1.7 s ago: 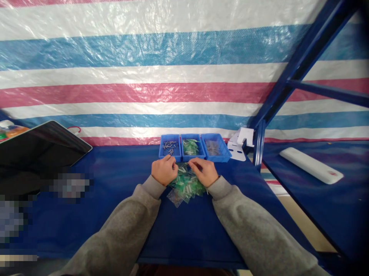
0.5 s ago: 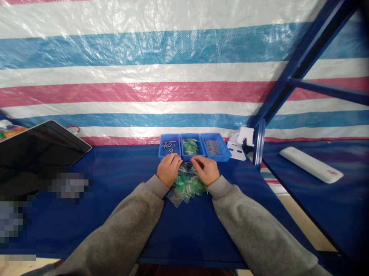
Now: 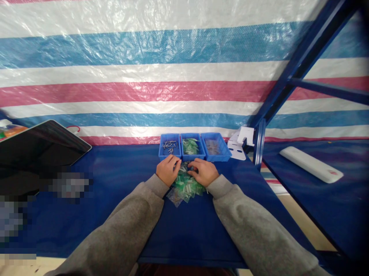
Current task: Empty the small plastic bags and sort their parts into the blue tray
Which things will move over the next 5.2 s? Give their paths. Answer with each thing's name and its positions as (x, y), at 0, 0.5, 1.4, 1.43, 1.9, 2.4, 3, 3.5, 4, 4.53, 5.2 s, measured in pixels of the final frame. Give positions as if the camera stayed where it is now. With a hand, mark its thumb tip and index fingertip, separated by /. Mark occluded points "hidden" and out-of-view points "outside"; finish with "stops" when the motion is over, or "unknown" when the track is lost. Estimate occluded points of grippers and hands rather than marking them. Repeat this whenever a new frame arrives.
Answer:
right hand: (189, 172)/(189, 168) (188, 169)/(194, 168) (190, 167)/(192, 168) (190, 166)/(192, 167) (192, 161)/(190, 160) (191, 161)/(190, 163) (192, 161)/(191, 166) (189, 165)/(187, 164) (191, 163)/(190, 169) (190, 164)/(188, 168) (190, 163)/(188, 165)

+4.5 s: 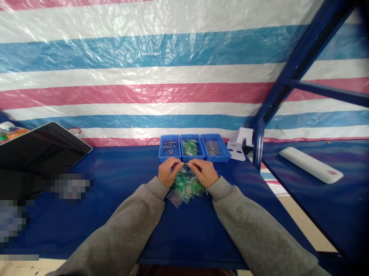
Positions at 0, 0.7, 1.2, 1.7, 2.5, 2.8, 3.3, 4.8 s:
left hand: (182, 164)/(182, 165) (182, 163)/(181, 163) (179, 161)/(183, 160) (183, 164)/(184, 161) (180, 162)/(178, 164) (181, 163)/(184, 158) (169, 139)/(170, 132) (180, 163)/(184, 161)
right hand: (189, 165)/(187, 168) (190, 164)/(188, 166) (192, 162)/(190, 164) (188, 167)/(186, 165) (191, 164)/(190, 166) (191, 164)/(190, 166) (191, 163)/(191, 166) (193, 162)/(193, 162)

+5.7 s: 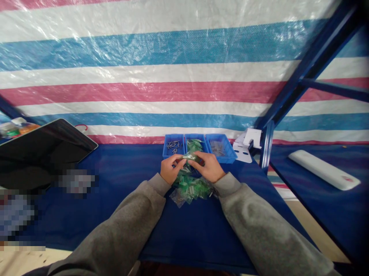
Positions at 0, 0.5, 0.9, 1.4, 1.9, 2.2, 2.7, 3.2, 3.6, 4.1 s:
left hand: (186, 161)/(186, 159) (188, 163)/(188, 161) (188, 163)/(186, 166) (187, 162)/(185, 151) (188, 163)/(188, 164) (188, 164)/(188, 162) (187, 163)/(185, 164) (189, 166)/(188, 164) (186, 163)/(183, 166) (186, 164)/(190, 163)
right hand: (189, 161)/(190, 160) (189, 163)/(197, 167) (193, 164)/(195, 163) (193, 162)/(194, 153) (196, 162)/(195, 161) (195, 163)/(196, 165) (197, 162)/(197, 165) (196, 162)/(197, 166) (199, 162)/(192, 155) (198, 161)/(195, 162)

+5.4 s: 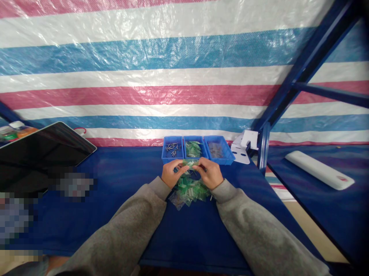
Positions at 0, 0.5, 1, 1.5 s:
small clear plastic bag with green print: (190, 165) (189, 162) (191, 165) (193, 148)
left hand: (188, 167)/(187, 164) (184, 163)/(184, 169) (186, 166)/(185, 171) (175, 160)/(177, 157)
right hand: (193, 166)/(199, 171) (199, 164)/(194, 154) (195, 167)/(198, 171) (205, 155)/(205, 149)

